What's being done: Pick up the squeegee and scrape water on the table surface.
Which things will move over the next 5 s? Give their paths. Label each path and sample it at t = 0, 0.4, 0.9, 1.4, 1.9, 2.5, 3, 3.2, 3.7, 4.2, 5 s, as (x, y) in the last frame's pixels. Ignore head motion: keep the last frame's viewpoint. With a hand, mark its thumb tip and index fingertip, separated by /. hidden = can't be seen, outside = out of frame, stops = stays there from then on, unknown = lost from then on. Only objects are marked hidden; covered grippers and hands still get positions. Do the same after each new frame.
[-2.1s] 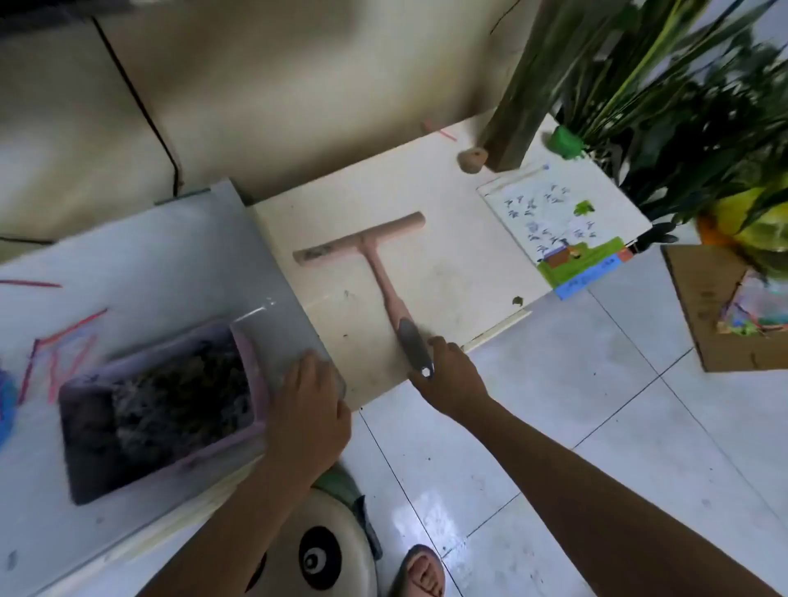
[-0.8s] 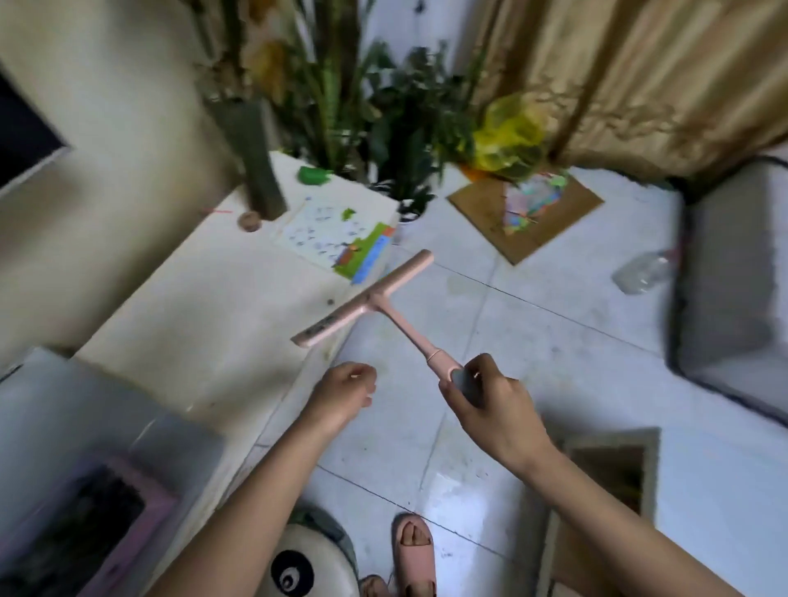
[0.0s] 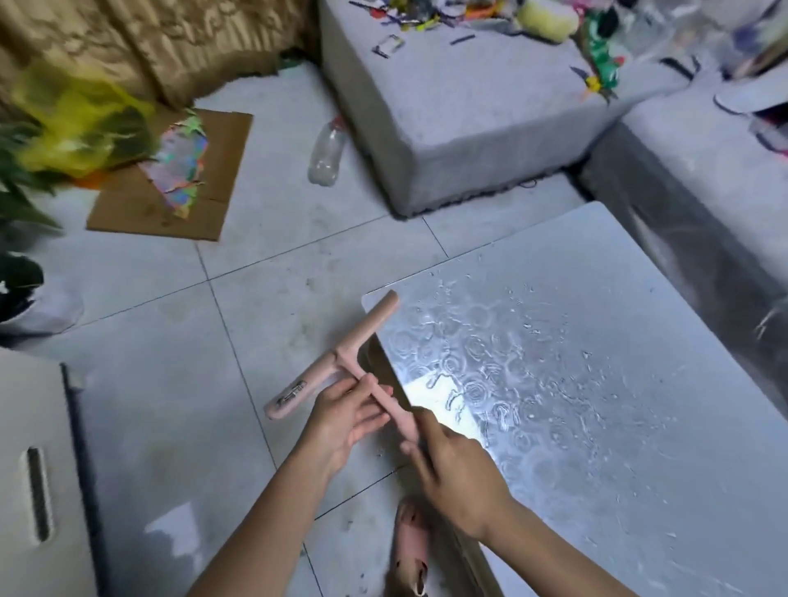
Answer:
pink squeegee: (362, 377) (436, 298) (464, 324) (430, 282) (425, 279) (452, 256) (475, 238) (490, 243) (475, 251) (459, 271) (430, 279)
left hand: (378, 380)/(385, 383) (404, 330)/(406, 327) (360, 317)/(356, 302) (364, 302)/(370, 286) (366, 290)/(369, 291) (370, 296)/(369, 294) (395, 289)/(400, 284) (397, 287)/(402, 280) (395, 287)/(402, 276) (367, 298)/(369, 293) (359, 299)/(369, 296)
right hand: (404, 433)/(408, 399) (454, 332)/(449, 313) (489, 366)/(484, 337) (457, 320)/(447, 300) (447, 312)/(437, 289) (473, 279)/(462, 273) (497, 257)/(484, 253) (514, 264)/(503, 263) (495, 271)/(482, 266) (480, 295)/(464, 276) (461, 309)/(438, 282)

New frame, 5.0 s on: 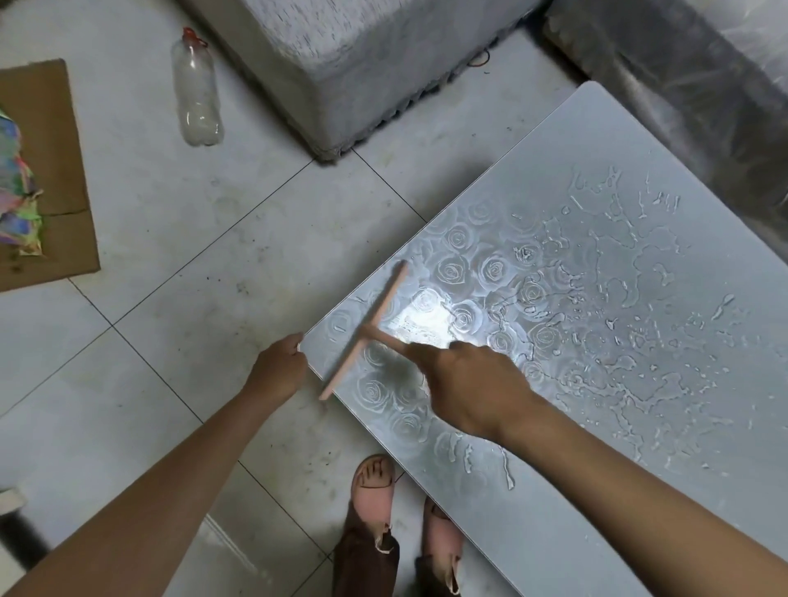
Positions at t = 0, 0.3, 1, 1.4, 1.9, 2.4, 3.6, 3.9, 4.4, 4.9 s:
pink squeegee: (382, 337) (438, 365) (408, 377) (503, 430) (396, 390) (348, 379) (451, 328) (557, 382) (548, 310) (555, 242)
left hand: (294, 354)/(308, 336) (300, 369)/(302, 341) (302, 380)/(308, 344) (322, 400)/(329, 363) (295, 406)/(294, 362) (284, 406)/(285, 363) (356, 367)/(363, 352) (366, 340)/(376, 322) (395, 307)/(405, 277) (423, 269)/(432, 240)
right hand: (442, 371)/(396, 332) (488, 400)/(439, 342) (457, 410)/(405, 351) (554, 459)/(511, 405) (443, 416)/(387, 369) (404, 408)/(349, 363) (498, 359)/(488, 340) (615, 421)/(594, 409) (604, 348)/(587, 339) (597, 270)/(579, 260)

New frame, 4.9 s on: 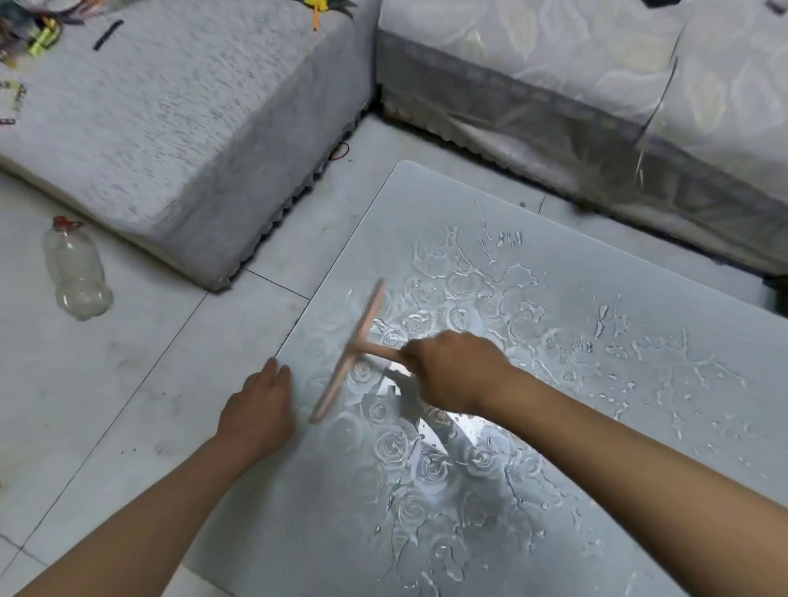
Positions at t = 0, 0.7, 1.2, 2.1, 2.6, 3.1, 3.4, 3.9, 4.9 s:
pink squeegee: (371, 348) (448, 322) (375, 279) (411, 194) (485, 212) (521, 253) (495, 209) (513, 282) (336, 245)
left hand: (274, 406)/(284, 367) (303, 338)/(312, 306) (307, 291)/(319, 274) (351, 250)/(373, 223) (355, 249)/(378, 230) (357, 246)/(377, 231) (360, 244)/(376, 231) (342, 277)/(363, 247) (301, 305)/(304, 282)
right hand: (418, 365)/(407, 354) (496, 336)/(481, 332) (420, 291)/(416, 291) (450, 195)/(439, 195) (523, 215)/(515, 222) (561, 275)/(554, 280) (515, 210)/(517, 230) (532, 280)/(536, 295) (373, 253)/(348, 240)

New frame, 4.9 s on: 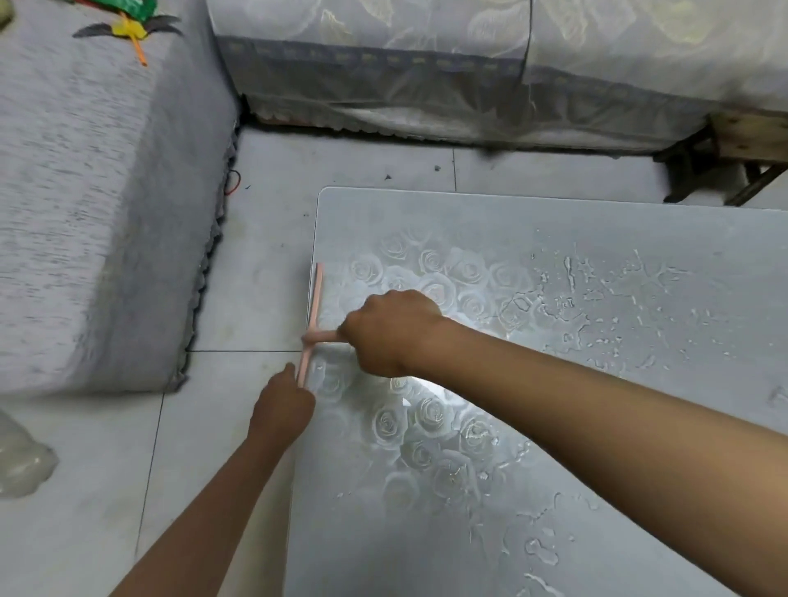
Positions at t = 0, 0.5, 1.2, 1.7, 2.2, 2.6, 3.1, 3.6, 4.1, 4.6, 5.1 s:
pink squeegee: (320, 336) (453, 386) (545, 428) (603, 466) (491, 562) outside outside outside outside outside outside
left hand: (297, 392)/(284, 363) (309, 429)/(305, 400) (355, 462)/(346, 427) (400, 528)/(389, 500) outside/(336, 594) outside outside outside outside outside outside
right hand: (365, 330)/(326, 320) (512, 397)/(442, 367) (601, 448)/(545, 414) (666, 475)/(608, 453) (563, 560)/(502, 531) outside outside outside outside outside outside

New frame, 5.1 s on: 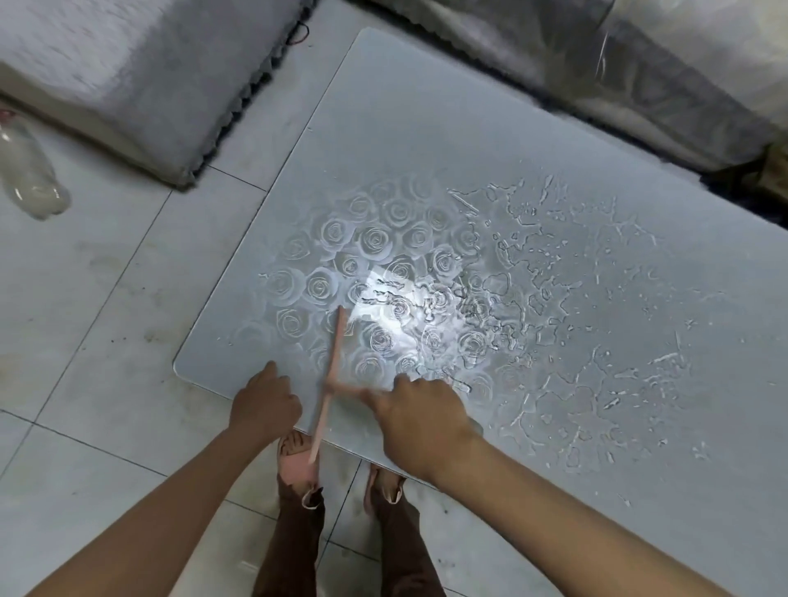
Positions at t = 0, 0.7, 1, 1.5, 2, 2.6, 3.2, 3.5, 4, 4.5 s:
pink squeegee: (343, 390) (336, 340) (410, 335) (216, 320) (175, 305) (241, 273) (321, 156) (384, 150) (397, 97) (372, 63)
left hand: (288, 391)/(281, 391) (272, 388)/(276, 366) (250, 383)/(268, 363) (175, 364)/(179, 342) (163, 353)/(186, 343) (186, 308)/(204, 289) (262, 223)/(261, 193) (274, 192)/(268, 164) (289, 141)/(296, 133) (315, 92)/(338, 87)
right hand: (393, 410)/(361, 385) (385, 350)/(342, 326) (459, 356)/(415, 320) (280, 340)/(245, 311) (228, 319)/(199, 299) (299, 292)/(280, 280) (360, 173)/(351, 167) (410, 155)/(396, 153) (431, 110)/(421, 110) (418, 77)/(409, 75)

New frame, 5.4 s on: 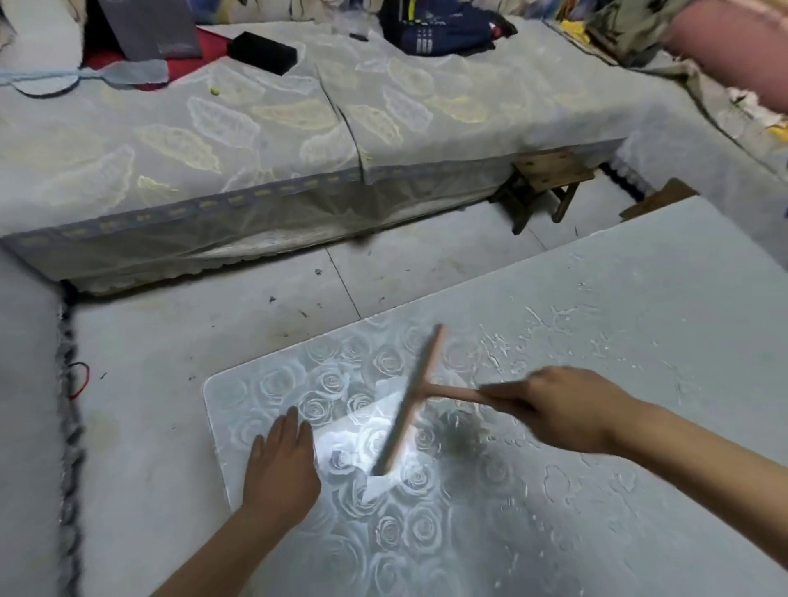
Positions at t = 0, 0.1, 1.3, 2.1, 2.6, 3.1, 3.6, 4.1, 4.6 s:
pink squeegee: (436, 390) (394, 391) (551, 349) (466, 334) (575, 400) (531, 460) (543, 578) (656, 567) (678, 594)
left hand: (305, 452)/(305, 404) (321, 451)/(318, 403) (424, 443)/(418, 415) (415, 444)/(420, 416) (400, 498)/(382, 486) (406, 560)/(382, 515) outside/(420, 572) outside outside
right hand: (492, 397)/(469, 380) (445, 396)/(424, 384) (587, 352)/(555, 347) (505, 340)/(480, 335) (625, 401)/(596, 397) (596, 466)/(563, 449) (594, 550)/(554, 546) (706, 558)/(657, 548) (741, 582)/(688, 566)

